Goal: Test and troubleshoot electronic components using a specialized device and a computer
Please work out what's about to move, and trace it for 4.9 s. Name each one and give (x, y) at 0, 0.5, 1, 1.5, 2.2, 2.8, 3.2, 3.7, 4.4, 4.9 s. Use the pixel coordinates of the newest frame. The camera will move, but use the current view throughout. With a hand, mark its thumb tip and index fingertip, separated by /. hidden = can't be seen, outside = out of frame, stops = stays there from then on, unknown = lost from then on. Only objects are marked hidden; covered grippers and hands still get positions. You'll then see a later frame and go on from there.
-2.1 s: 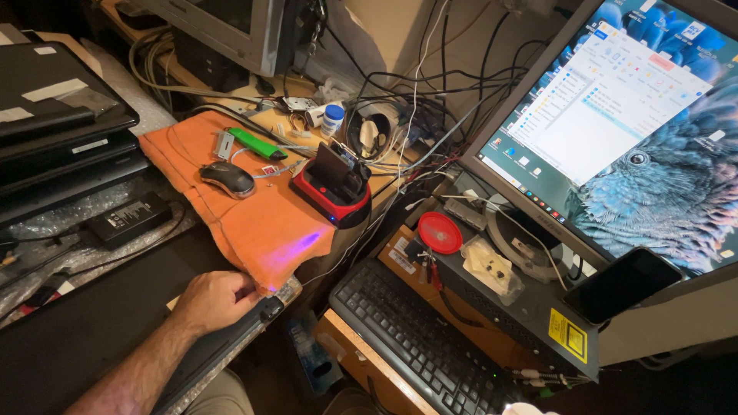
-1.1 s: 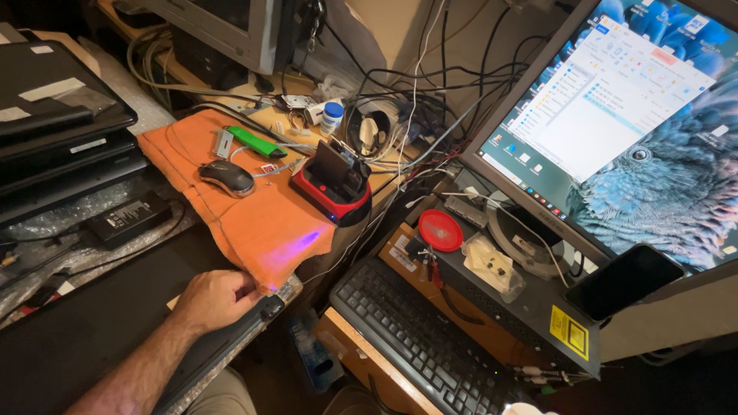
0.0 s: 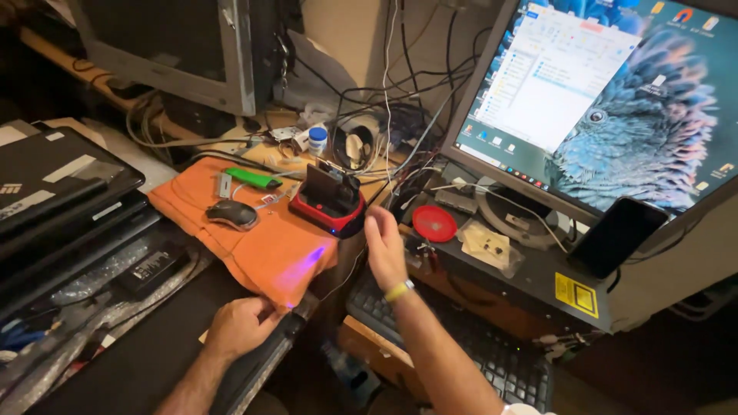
left hand: (286, 311)/(262, 321) (280, 313)/(268, 318) (280, 312)/(260, 322) (279, 313)/(260, 322) (281, 311)/(254, 325) (298, 311)/(282, 313) (329, 194)/(308, 164) (335, 191)/(303, 162) stops
right hand: (370, 220)/(370, 208) (365, 184)/(359, 180) (364, 184)/(359, 186) stops

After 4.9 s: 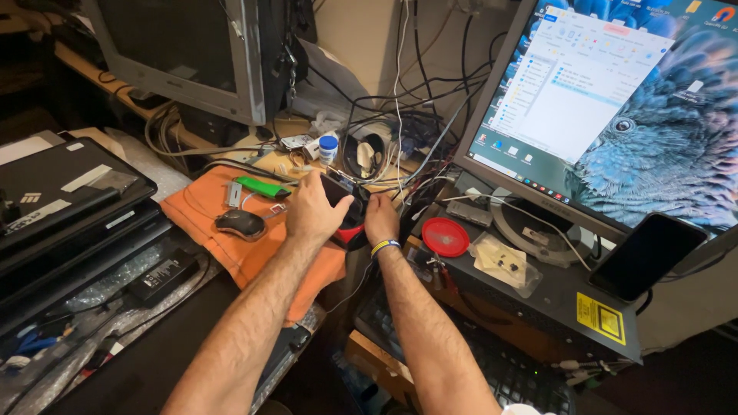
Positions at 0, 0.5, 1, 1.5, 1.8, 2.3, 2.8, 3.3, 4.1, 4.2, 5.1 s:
gray 2.5-inch SSD: (336, 193) (325, 181) (303, 228) (261, 308) (251, 323) (231, 322) stops
left hand: (350, 200)/(319, 174) (341, 181)/(307, 160) (323, 226)/(299, 200) (263, 289)/(264, 269) (250, 302)/(268, 291) (208, 299)/(252, 290) stops
right hand: (373, 194)/(372, 196) (372, 195)/(371, 197) (372, 193)/(373, 197) (372, 195)/(374, 199) (375, 196)/(375, 200) (358, 267)/(363, 249) (348, 355)/(349, 339) stops

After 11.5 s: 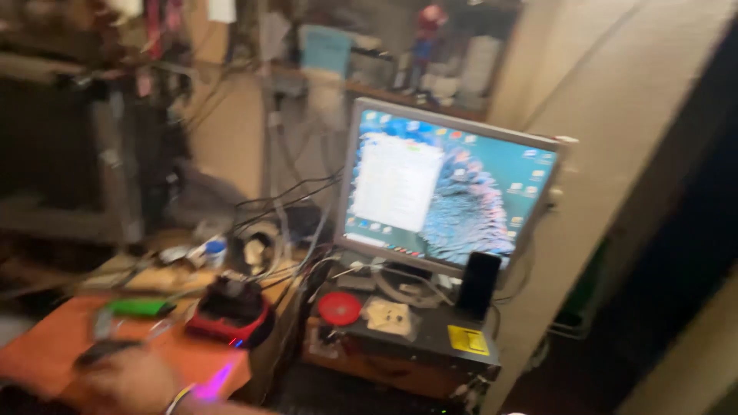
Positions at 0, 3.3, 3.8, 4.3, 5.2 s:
black and gray computer mouse: (106, 356) (132, 358) (134, 356) (140, 357) (136, 364)
right hand: (84, 394)/(71, 383) (116, 374)/(105, 356) (118, 373)/(108, 356) (127, 374)/(116, 355) (262, 283)/(266, 277)

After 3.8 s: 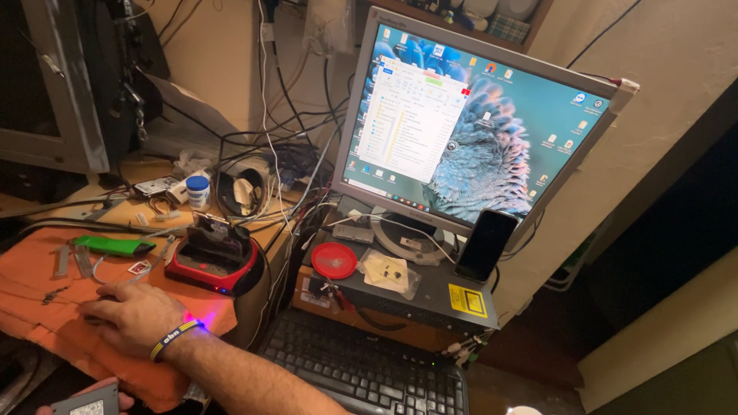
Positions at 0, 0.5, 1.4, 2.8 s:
right hand: (94, 323)/(80, 306) (102, 326)/(89, 306) (252, 232)/(257, 225) (252, 234)/(257, 230)

